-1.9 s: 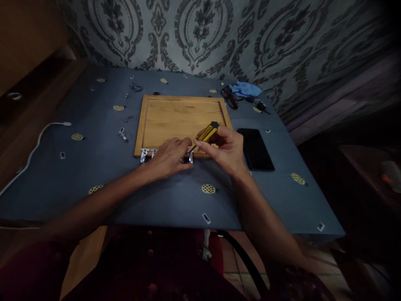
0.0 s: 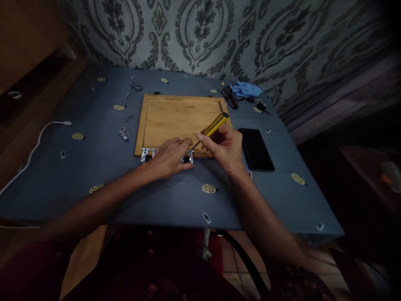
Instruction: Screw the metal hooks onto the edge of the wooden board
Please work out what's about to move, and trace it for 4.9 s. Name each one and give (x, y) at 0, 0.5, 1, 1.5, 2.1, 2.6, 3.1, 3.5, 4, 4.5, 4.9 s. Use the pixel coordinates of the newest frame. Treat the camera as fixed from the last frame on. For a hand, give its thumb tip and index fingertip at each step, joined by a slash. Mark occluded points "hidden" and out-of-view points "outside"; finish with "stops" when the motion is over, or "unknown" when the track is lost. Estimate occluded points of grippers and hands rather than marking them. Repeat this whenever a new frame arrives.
yellow and black screwdriver: (211, 130) (208, 131) (210, 132) (209, 132) (209, 131) (209, 130) (207, 132) (203, 136) (208, 131) stops
right hand: (192, 136)/(202, 137) (190, 139)/(201, 139) (196, 138)/(198, 133) (193, 140)/(200, 136) (193, 138)/(208, 138) (192, 138)/(207, 139) (191, 141)/(206, 141) (187, 145)/(202, 144) (194, 139)/(194, 134) (191, 140)/(206, 143) (194, 140)/(200, 134)

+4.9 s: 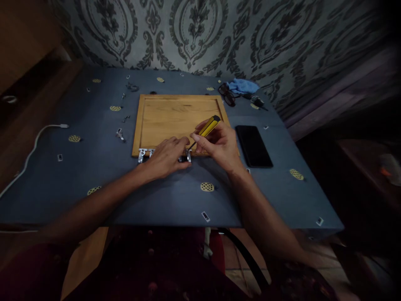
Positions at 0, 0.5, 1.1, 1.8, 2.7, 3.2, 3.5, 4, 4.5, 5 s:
right hand: (189, 139)/(196, 132) (188, 138)/(193, 135) (191, 142)/(193, 138) (190, 137)/(204, 138) (190, 140)/(194, 136) (188, 138)/(201, 140) (188, 135)/(203, 141) (193, 132)/(208, 138) (188, 136)/(205, 141) (190, 137)/(195, 128)

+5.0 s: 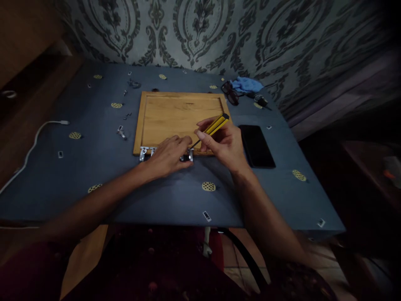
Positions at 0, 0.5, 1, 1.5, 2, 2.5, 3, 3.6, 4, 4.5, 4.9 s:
right hand: (194, 135)/(198, 127) (198, 135)/(196, 132) (191, 136)/(204, 137) (201, 128)/(212, 133) (195, 131)/(210, 136) (192, 135)/(201, 134) (196, 134)/(198, 134) (199, 128)/(212, 134) (199, 128)/(210, 136) (194, 132)/(208, 137) (192, 137)/(201, 140)

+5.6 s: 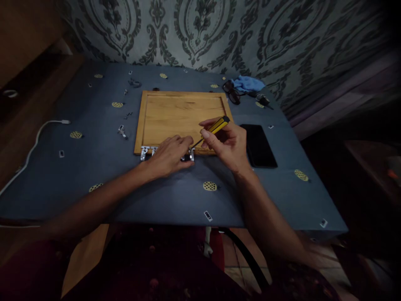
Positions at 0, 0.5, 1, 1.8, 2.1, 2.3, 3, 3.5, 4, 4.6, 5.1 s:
yellow and black screwdriver: (212, 130) (211, 132) (211, 132) (216, 128) (212, 129) (211, 129) (214, 126) (214, 125) (213, 125) (213, 125) (210, 118)
left hand: (191, 162)/(191, 148) (190, 161)/(191, 147) (191, 162)/(191, 146) (190, 161)/(191, 148) (190, 161)/(191, 147) (190, 162)/(192, 146) (218, 128)/(219, 122) (219, 125)/(214, 126) (217, 124)/(214, 125) (216, 125)/(215, 125) (219, 115)/(215, 112)
right hand: (196, 133)/(199, 127) (194, 136)/(200, 136) (196, 140)/(201, 137) (203, 127)/(211, 133) (196, 133)/(206, 136) (196, 131)/(210, 139) (202, 130)/(211, 138) (199, 131)/(206, 137) (190, 160)/(193, 149) (190, 162)/(198, 156) (190, 161)/(190, 150)

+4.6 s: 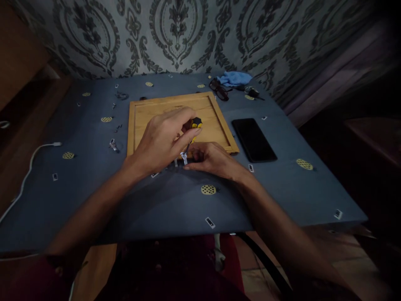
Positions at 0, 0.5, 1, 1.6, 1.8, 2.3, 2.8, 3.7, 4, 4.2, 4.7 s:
yellow and black screwdriver: (195, 129) (188, 124) (189, 128) (190, 129) (190, 129) (190, 132) (189, 131) (189, 129) (190, 130) (191, 129) (189, 127)
left hand: (197, 129)/(197, 128) (196, 120)/(192, 116) (195, 125)/(191, 124) (195, 126)/(194, 122) (193, 126)/(192, 121) (195, 132)/(190, 126) (191, 131)/(196, 121) (194, 129)/(189, 118) (196, 131)/(191, 121) (194, 131)/(193, 121) (190, 127)/(191, 118)
right hand: (183, 168)/(191, 160) (184, 167)/(182, 155) stops

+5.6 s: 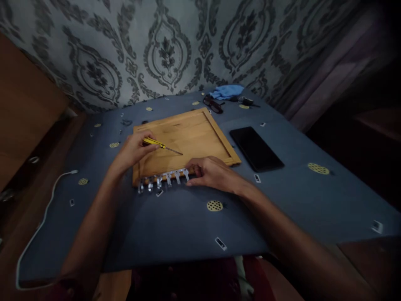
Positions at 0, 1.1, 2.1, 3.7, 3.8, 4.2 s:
yellow and black screwdriver: (160, 145) (174, 146) stops
small metal screw: hidden hidden hidden (128, 143) (138, 148) (185, 169)
left hand: (159, 146)/(155, 145) (122, 133)/(117, 130) (126, 134)/(122, 130) (126, 145)/(125, 143) unknown

